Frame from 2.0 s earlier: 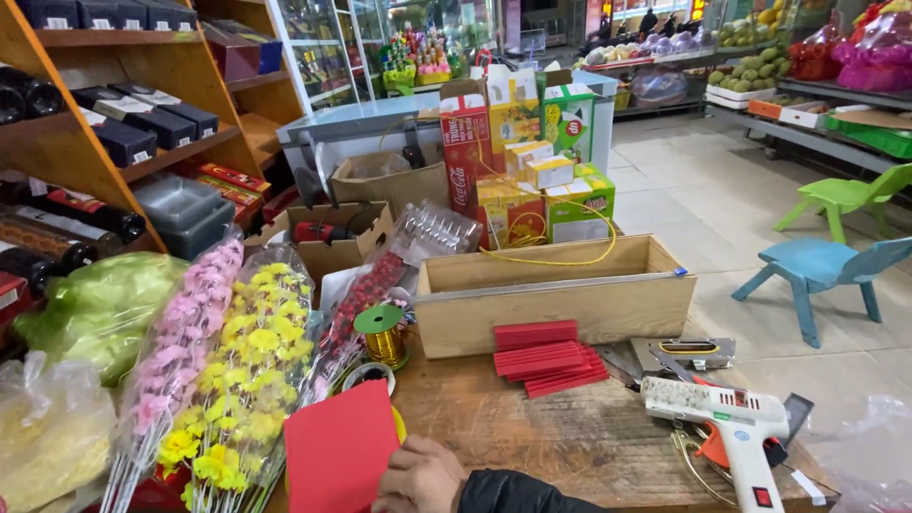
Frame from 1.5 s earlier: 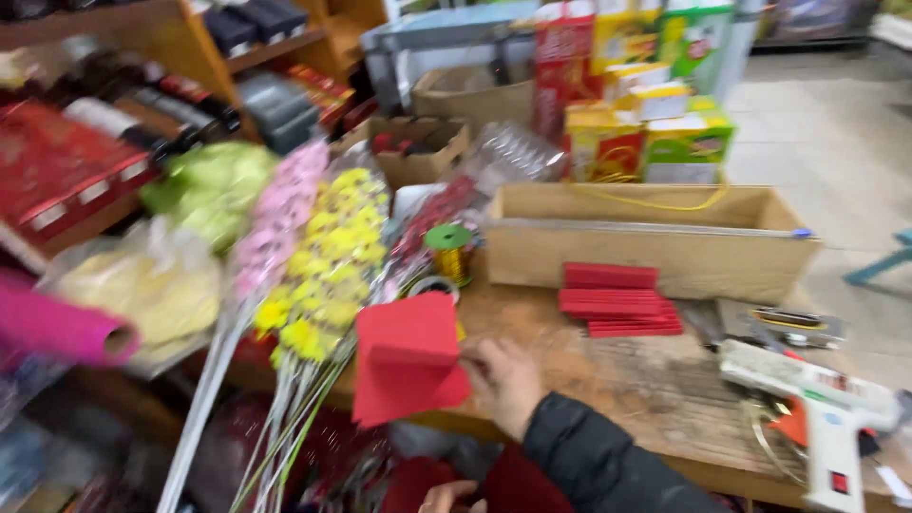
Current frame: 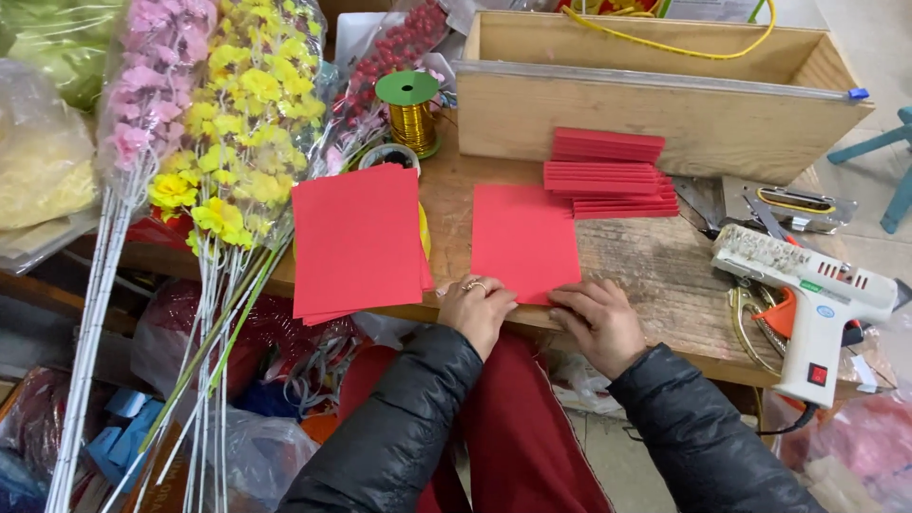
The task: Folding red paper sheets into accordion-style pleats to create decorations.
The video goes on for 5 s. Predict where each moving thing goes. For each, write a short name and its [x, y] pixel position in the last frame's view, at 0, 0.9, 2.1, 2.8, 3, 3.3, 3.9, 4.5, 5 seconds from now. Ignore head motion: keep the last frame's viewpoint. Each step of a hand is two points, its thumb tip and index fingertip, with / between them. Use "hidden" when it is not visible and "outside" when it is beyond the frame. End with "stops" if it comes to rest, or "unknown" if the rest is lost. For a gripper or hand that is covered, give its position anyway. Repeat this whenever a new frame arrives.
red paper sheet: [524, 242] [524, 238] [522, 239] [524, 240] [523, 243] [524, 244] [548, 286] [528, 243] [521, 243]
left hand: [518, 305]/[516, 299] [562, 351]/[534, 287] [562, 362]/[534, 295] [567, 359]/[535, 293] [594, 368]/[557, 290] [535, 360]/[485, 294] [568, 420]/[555, 367] [541, 304]/[533, 255] [522, 296]/[516, 294]
right hand: [554, 308]/[551, 296] [553, 308]/[548, 282] [547, 359]/[545, 295] [568, 359]/[579, 294] [577, 362]/[581, 296] [583, 359]/[580, 295] [568, 359]/[571, 369] [596, 277]/[591, 258] [564, 300]/[563, 287]

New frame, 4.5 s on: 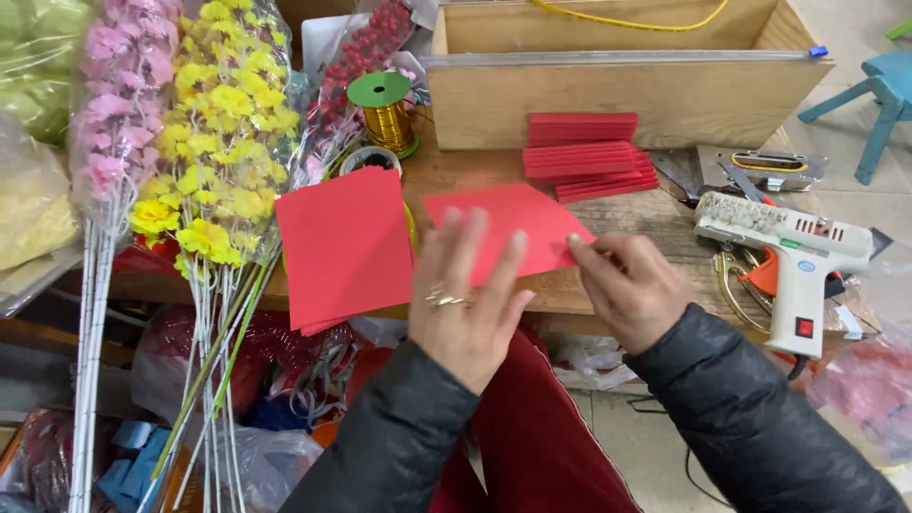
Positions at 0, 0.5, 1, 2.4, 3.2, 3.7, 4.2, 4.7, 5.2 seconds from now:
red paper sheet: [513, 228] [507, 230] [507, 233] [509, 238] [508, 237] [511, 239] [513, 241] [545, 281] [553, 285]
left hand: [532, 285]/[518, 239] [514, 282]/[508, 280] [511, 286]/[512, 281] [562, 341]/[521, 288] [549, 348]/[520, 287] [558, 346]/[545, 281] [526, 335]/[464, 295] [579, 384]/[559, 348] [540, 263]/[575, 217]
right hand: [582, 254]/[575, 237] [555, 281]/[553, 268] [562, 274]/[562, 264] [583, 290]/[563, 281] [559, 321]/[529, 285] [599, 328]/[565, 285] [600, 334]/[568, 287] [572, 330]/[570, 329] [587, 295]/[600, 295]

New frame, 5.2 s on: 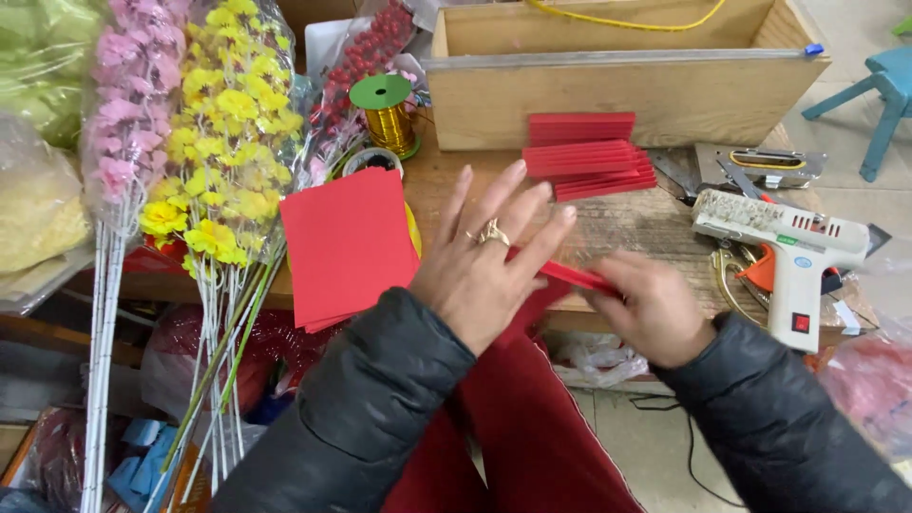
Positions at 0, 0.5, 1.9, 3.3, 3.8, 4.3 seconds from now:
red paper sheet: [549, 281] [513, 238] [513, 243] [513, 246] [512, 249] [536, 271]
left hand: [534, 258]/[566, 212] [519, 295]/[519, 277] [515, 300]/[511, 299] [560, 357]/[554, 288] [521, 346]/[464, 289] [554, 366]/[514, 334]
right hand: [582, 290]/[595, 290] [559, 284]/[555, 274] [556, 289]/[558, 280] [576, 317]/[569, 292] [579, 322]/[568, 289] [553, 322]/[551, 327]

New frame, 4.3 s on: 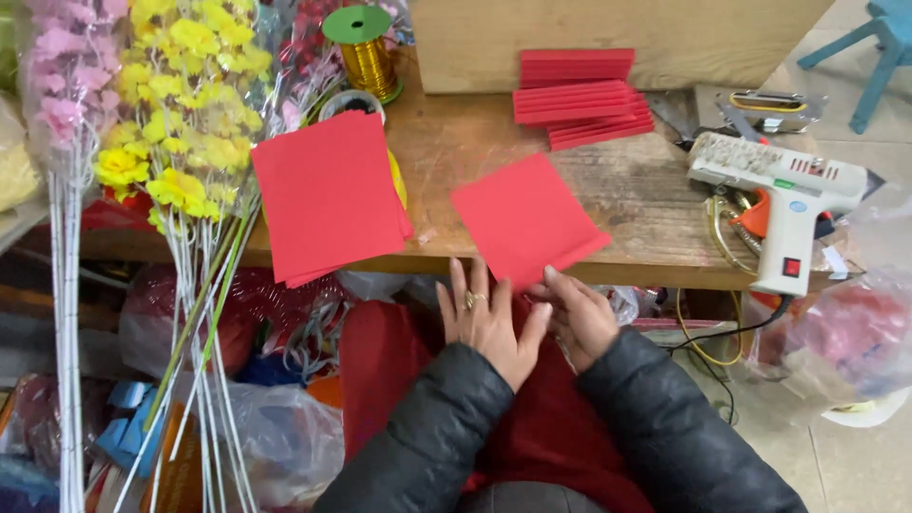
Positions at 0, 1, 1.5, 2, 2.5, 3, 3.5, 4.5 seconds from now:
red paper sheet: [529, 219] [505, 186] [506, 189] [506, 191] [506, 189] [507, 187] [506, 189] [525, 237]
left hand: [547, 313]/[507, 283] [493, 232]/[492, 222] [493, 234]/[488, 228] [496, 240]/[491, 236] [494, 249]/[492, 234] [515, 281]/[504, 235] [545, 286]/[532, 228] [551, 326]/[535, 287]
right hand: [546, 271]/[543, 277] [541, 224]/[535, 214] [549, 224]/[551, 214] [550, 231]/[548, 222] [536, 260]/[522, 233] [522, 266]/[511, 227] [568, 257]/[557, 228] [548, 274]/[550, 278]

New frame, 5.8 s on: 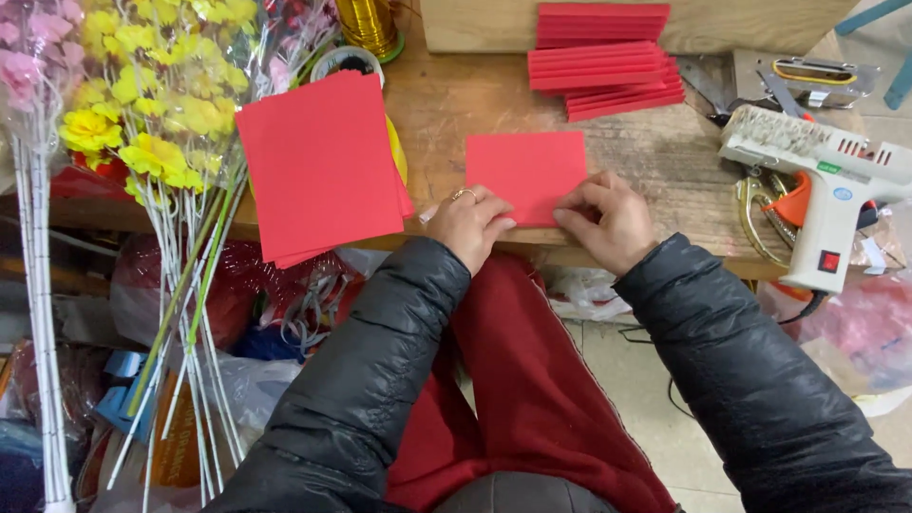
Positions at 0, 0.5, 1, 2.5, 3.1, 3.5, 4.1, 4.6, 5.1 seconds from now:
left hand: [513, 221]/[506, 210] [515, 225]/[509, 221] [515, 228]/[507, 225] [514, 268]/[478, 226] [522, 220]/[539, 169] [510, 222]/[512, 206] [514, 221]/[510, 210] [517, 224]/[511, 217] [531, 269]/[518, 212]
right hand: [560, 210]/[563, 204] [557, 211]/[561, 208] [551, 229]/[544, 217] [574, 285]/[591, 255] [574, 191]/[555, 179] [558, 217]/[552, 203] [563, 214]/[569, 211] [561, 218]/[566, 216] [531, 249]/[528, 216]

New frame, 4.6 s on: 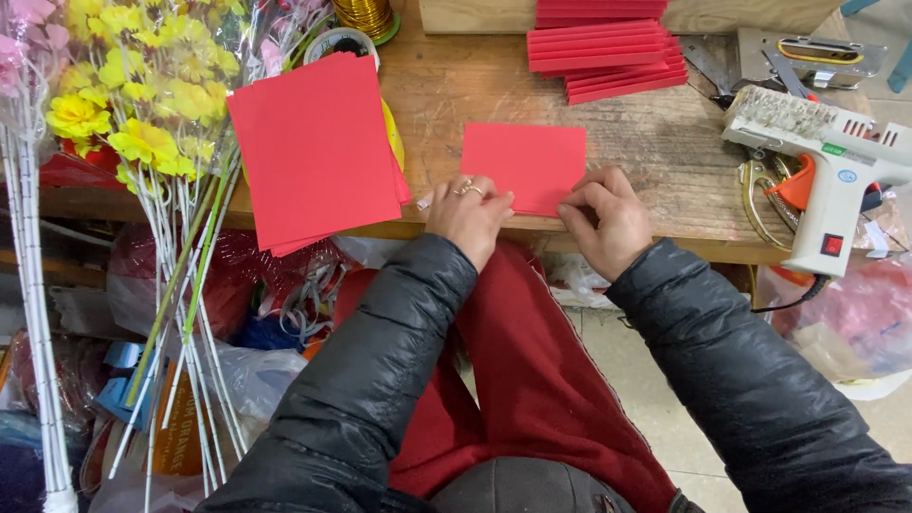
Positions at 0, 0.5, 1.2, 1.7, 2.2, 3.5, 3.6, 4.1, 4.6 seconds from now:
red paper sheet: [523, 168] [522, 167] [519, 167] [524, 173] [557, 197] [526, 174] stops
left hand: [516, 212]/[510, 204] [531, 257]/[517, 199] [570, 294]/[557, 210] [505, 260]/[458, 200] [574, 299]/[533, 253] [511, 213]/[506, 200] [511, 215]/[507, 203] [510, 217]/[506, 210] [517, 236]/[513, 207]
right hand: [561, 205]/[566, 203] [531, 237]/[527, 203] [579, 242]/[567, 208] [596, 241]/[588, 207] [567, 234]/[561, 248] [558, 198]/[563, 188] [558, 198]/[562, 189] [556, 199]/[559, 193] [524, 244]/[527, 202]

